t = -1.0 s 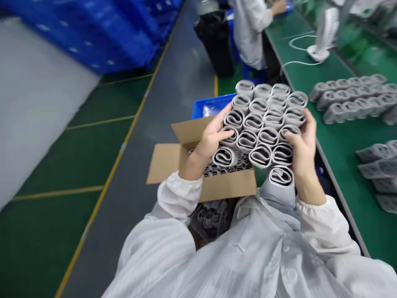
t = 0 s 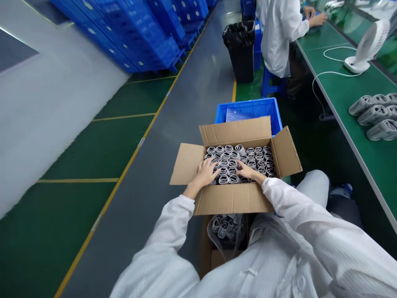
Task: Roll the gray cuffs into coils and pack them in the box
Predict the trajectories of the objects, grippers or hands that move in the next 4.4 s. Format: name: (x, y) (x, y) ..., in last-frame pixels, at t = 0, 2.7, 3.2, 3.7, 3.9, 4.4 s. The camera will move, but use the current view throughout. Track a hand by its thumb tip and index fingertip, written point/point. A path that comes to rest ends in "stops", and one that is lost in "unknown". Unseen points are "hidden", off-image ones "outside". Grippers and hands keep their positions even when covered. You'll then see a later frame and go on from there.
bunch of rolled gray cuffs: (225, 162) (352, 200) stops
bunch of rolled gray cuffs: hidden outside outside outside outside (254, 162)
right hand: (236, 174)/(233, 159) outside outside outside outside (263, 154)/(264, 139)

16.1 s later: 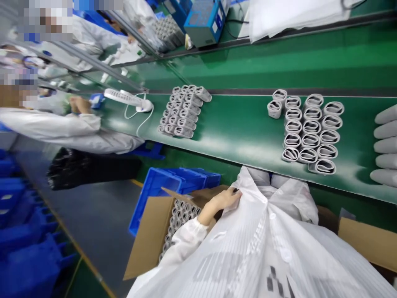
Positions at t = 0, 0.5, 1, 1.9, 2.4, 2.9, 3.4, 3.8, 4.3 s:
pair of rolled gray cuffs: (277, 103) (277, 103) (277, 103) (269, 104) (265, 106) (266, 104) (266, 112) stops
left hand: (242, 191)/(239, 191) (245, 191)/(241, 181) (247, 181)/(245, 173) (274, 115)/(267, 92) (270, 116)/(265, 95) (268, 111)/(261, 94) (266, 112)/(266, 101) (263, 107)/(264, 97) (267, 112)/(262, 101)

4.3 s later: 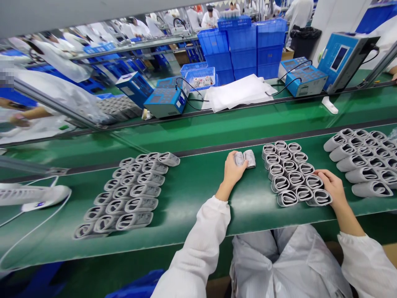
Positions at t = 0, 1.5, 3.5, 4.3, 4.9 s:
pair of rolled gray cuffs: (244, 159) (245, 157) hidden (234, 157) (243, 158)

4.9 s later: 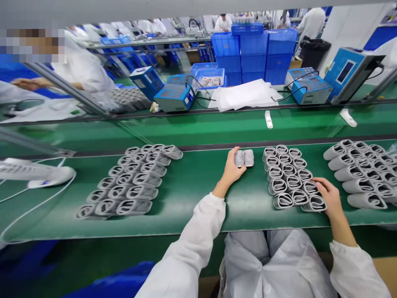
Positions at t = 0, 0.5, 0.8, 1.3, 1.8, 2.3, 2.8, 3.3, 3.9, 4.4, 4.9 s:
block of fifteen rolled gray cuffs: (291, 176) (289, 175) (291, 173) (291, 174) (293, 177) (288, 176) (287, 176) (289, 176) (281, 191) (274, 184) (274, 189)
left hand: (243, 166)/(239, 147) (236, 158)/(232, 148) (278, 198)/(264, 172) (267, 198)/(273, 188) (281, 203)/(282, 185) (270, 197)/(274, 180) (265, 190)/(268, 177) (274, 194)/(275, 183) (303, 265)/(315, 252) (251, 234)/(241, 204) (251, 223)/(244, 201)
right hand: (315, 183)/(311, 181) (314, 180)/(313, 178) (300, 187)/(299, 173) (301, 188)/(295, 177) (294, 201)/(296, 183) (302, 195)/(313, 178) (300, 194)/(304, 179) (303, 196)/(305, 179) (276, 173)/(273, 165) (302, 158)/(298, 162) unknown

